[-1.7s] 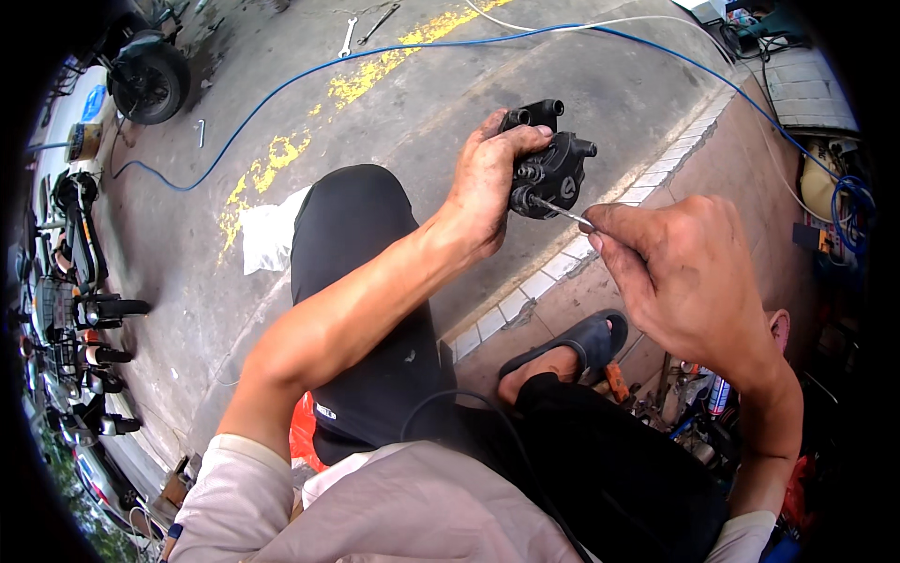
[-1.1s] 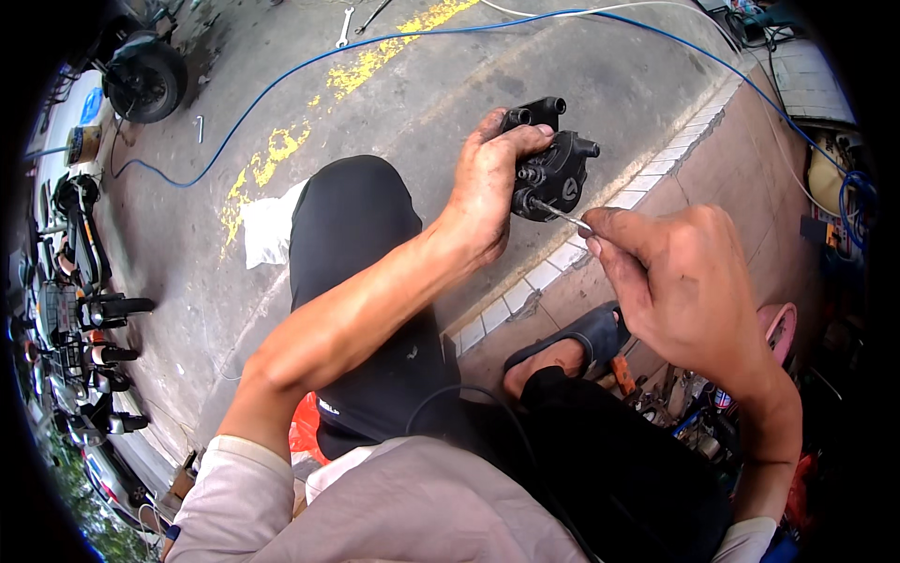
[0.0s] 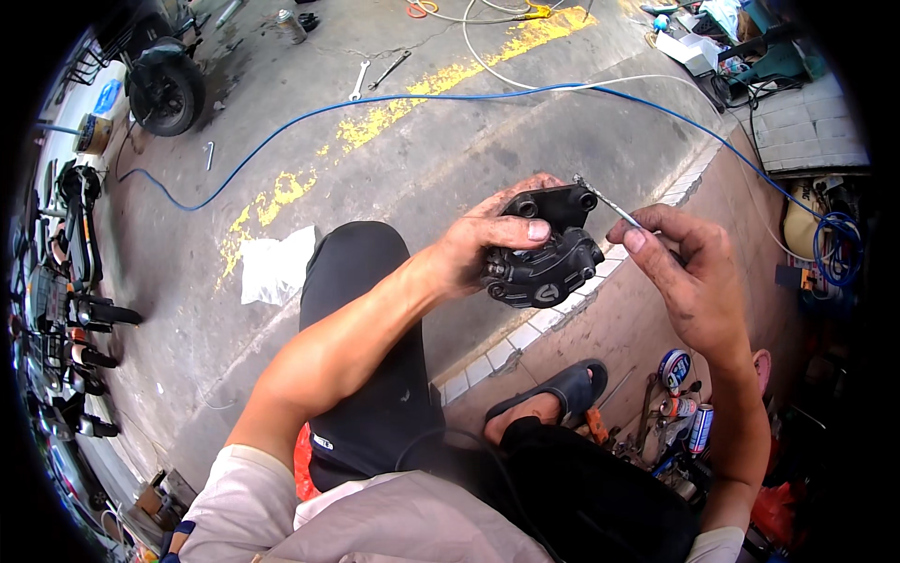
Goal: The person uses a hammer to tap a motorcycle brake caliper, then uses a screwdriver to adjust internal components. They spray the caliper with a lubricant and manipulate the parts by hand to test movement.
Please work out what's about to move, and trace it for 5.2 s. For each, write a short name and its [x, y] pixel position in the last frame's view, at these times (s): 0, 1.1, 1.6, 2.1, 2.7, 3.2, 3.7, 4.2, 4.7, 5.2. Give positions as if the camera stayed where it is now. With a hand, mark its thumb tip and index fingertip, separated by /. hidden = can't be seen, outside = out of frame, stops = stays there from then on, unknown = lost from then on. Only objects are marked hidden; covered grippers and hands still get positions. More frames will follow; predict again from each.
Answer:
black brake caliper with round logo: [544, 253] [554, 222] [544, 223] [546, 226] [585, 281] [501, 253] [506, 251] [504, 249] [515, 251] [516, 252]
small screwdriver with black handle: [631, 221] [625, 220] [620, 241] [661, 337] [623, 337] [580, 303] [561, 290] [579, 293] [594, 300] [601, 329]
left hand: [542, 221]/[575, 196] [535, 164]/[564, 185] [536, 177]/[559, 191] [550, 197]/[554, 200] [591, 261]/[584, 264] [495, 247]/[488, 254] [500, 263]/[506, 269] [489, 256]/[486, 261] [504, 273]/[519, 232] [510, 271]/[518, 231]
right hand: [630, 232]/[624, 234] [628, 239]/[624, 225] [622, 246]/[617, 235] [649, 332]/[649, 330] [628, 337]/[624, 333] [577, 304]/[578, 297] [558, 296]/[561, 286] [579, 296]/[580, 287] [593, 300]/[595, 292] [604, 329]/[602, 326]

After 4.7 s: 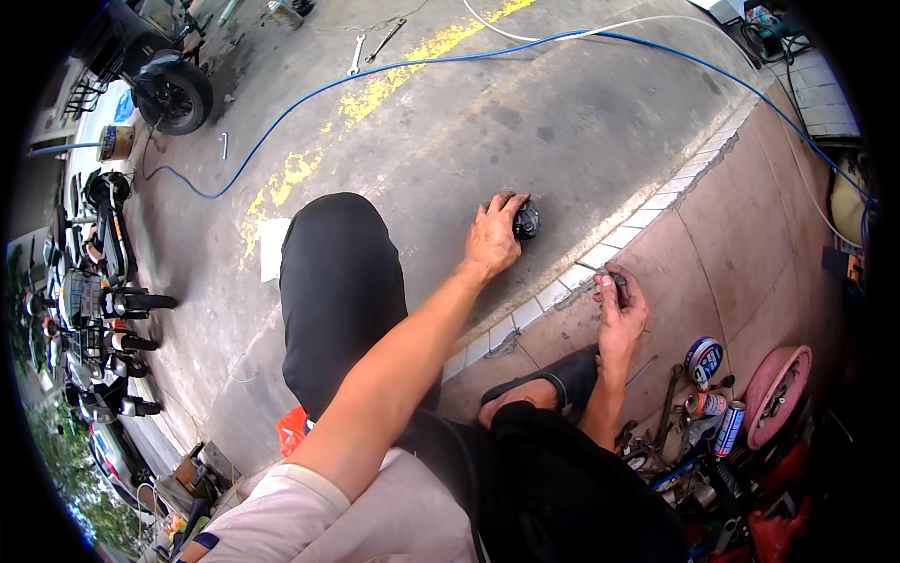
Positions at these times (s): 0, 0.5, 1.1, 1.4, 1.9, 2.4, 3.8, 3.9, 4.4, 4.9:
black brake caliper with round logo: [522, 218] [523, 219] [521, 219] [527, 219] [521, 218] [520, 221] [415, 123] [404, 124] [248, 224] [261, 116]
small screwdriver with black handle: [607, 276] [621, 308] [624, 308] [636, 307] [638, 305] [639, 311] hidden hidden hidden hidden
orange hammer with wooden handle: hidden hidden hidden hidden hidden hidden [586, 391] [584, 367] [552, 207] [491, 50]
left hand: [509, 243]/[526, 197] [516, 241]/[524, 195] [512, 238]/[523, 194] [517, 238]/[526, 195] [522, 241]/[508, 193] [525, 245]/[511, 195] [401, 123]/[425, 108] [381, 117]/[412, 97] [237, 221]/[246, 211] [261, 105]/[261, 108]
right hand: [606, 276]/[609, 266] [624, 308]/[623, 305] [634, 304]/[625, 314] [645, 303]/[630, 313] [652, 301]/[641, 309] [646, 316]/[649, 315] [554, 403]/[570, 417] [579, 422]/[582, 425] [611, 411]/[610, 413] [500, 66]/[514, 74]

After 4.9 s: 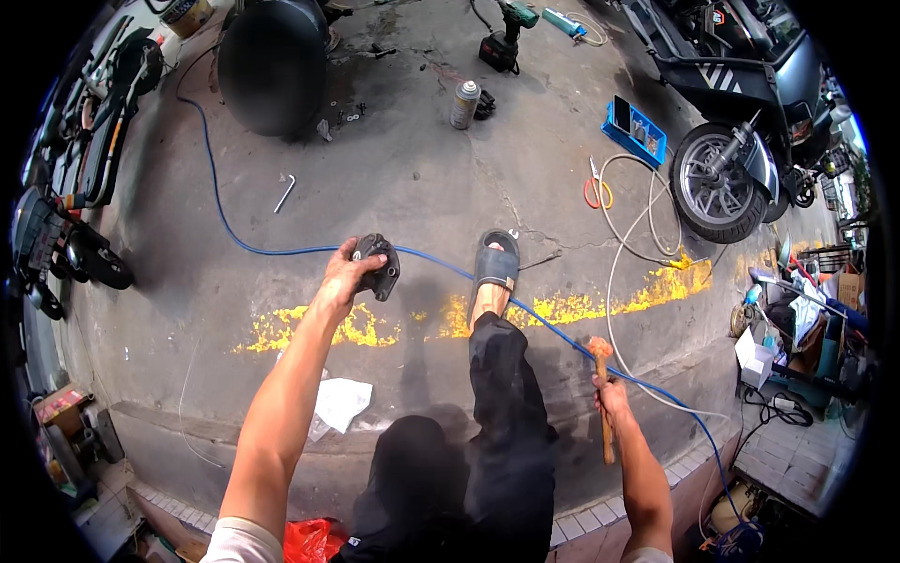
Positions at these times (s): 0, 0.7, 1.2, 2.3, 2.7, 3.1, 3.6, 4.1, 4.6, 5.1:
black brake caliper with round logo: [375, 266] [403, 130] [419, 108] [412, 101] stops
orange hammer with wooden handle: [603, 380] [607, 286] [583, 190] stops
left hand: [386, 260]/[375, 240] [404, 142]/[405, 128] [415, 119]/[424, 107] [378, 129]/[377, 111] [386, 134]/[380, 128] stops
right hand: [593, 374]/[595, 383] [606, 298]/[620, 306] [494, 160]/[495, 169] [457, 109]/[473, 77] [451, 116]/[457, 86] stops

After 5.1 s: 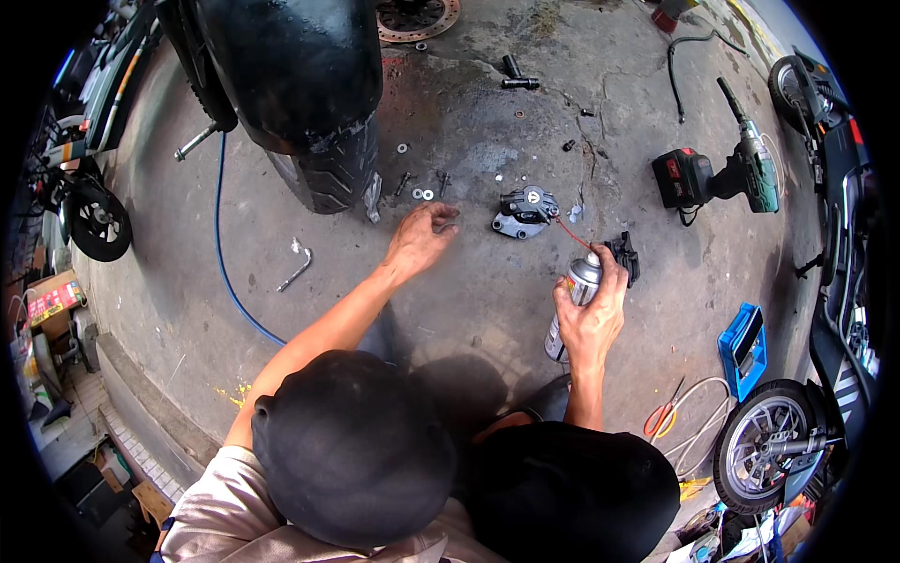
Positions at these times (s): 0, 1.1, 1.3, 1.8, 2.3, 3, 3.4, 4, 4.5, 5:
black brake caliper with round logo: [525, 213] [525, 213] [525, 213] [525, 213] [525, 213] [532, 215] [529, 213] [545, 220] [579, 243] [583, 242]
spray can with red straw: [575, 305] [572, 299] [572, 299] [574, 298] [581, 296] [589, 328] [525, 341] [561, 346] [583, 345] [589, 354]
left hand: [455, 230]/[452, 214] [453, 231]/[450, 215] [453, 230]/[451, 215] [454, 230]/[451, 215] [455, 229]/[453, 213] [496, 251]/[544, 197] [501, 240]/[544, 185] [544, 248]/[545, 200] [567, 267]/[587, 232] [554, 273]/[604, 215]
right hand: [566, 283]/[598, 245] [561, 275]/[611, 244] [560, 274]/[611, 243] [563, 274]/[617, 243] [567, 279]/[629, 252] [587, 321]/[630, 304] [518, 336]/[577, 299] [562, 340]/[615, 316] [600, 337]/[640, 311] [602, 345]/[647, 325]

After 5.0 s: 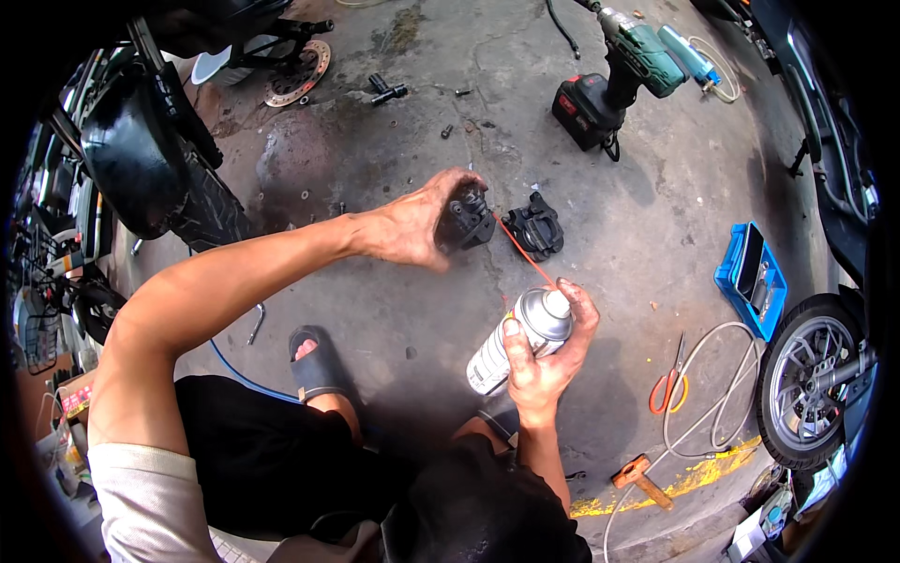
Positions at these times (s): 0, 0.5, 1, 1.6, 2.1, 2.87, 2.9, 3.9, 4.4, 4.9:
black brake caliper with round logo: [465, 220] [461, 218] [461, 222] [463, 221] [461, 222] [461, 219] [460, 219] [445, 190] [431, 194] [437, 197]
spray can with red straw: [519, 339] [514, 339] [513, 339] [516, 338] [513, 339] [517, 338] [516, 338] [497, 337] [564, 314] [621, 301]
left hand: [441, 262]/[481, 183] [438, 263]/[476, 185] [439, 264]/[478, 190] [439, 265]/[476, 188] [438, 266]/[476, 189] [437, 262]/[470, 187] [437, 261]/[469, 187] [441, 186]/[454, 184] [441, 189]/[444, 191] [444, 193]/[447, 194]
right hand: [507, 325]/[565, 286] [496, 324]/[551, 286] [497, 319]/[552, 283] [500, 320]/[554, 282] [497, 321]/[548, 284] [500, 319]/[552, 280] [501, 319]/[553, 279] [473, 325]/[520, 278] [558, 297]/[614, 273] [613, 292]/[669, 288]

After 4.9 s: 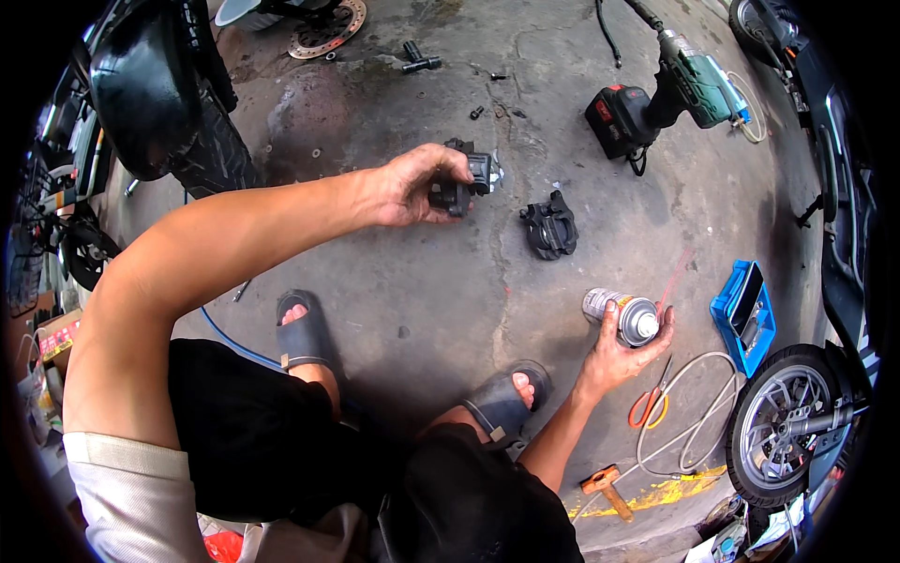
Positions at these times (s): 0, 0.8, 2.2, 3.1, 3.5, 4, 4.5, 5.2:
black brake caliper with round logo: [461, 177] [447, 189] [442, 192] stops
black brake caliper with mounting bracket: [548, 225] [544, 231] [532, 235] [538, 231] [540, 231] [549, 226] stops
left hand: [469, 175]/[470, 176] [455, 192]/[459, 191] [450, 196]/[452, 194] [447, 200]/[451, 197] stops
right hand: [616, 303]/[670, 310] [525, 253]/[573, 231] [522, 264]/[565, 247] [529, 259]/[570, 243] [534, 257]/[572, 243] [546, 261]/[580, 241] [527, 292]/[553, 275] [527, 275]/[547, 257]

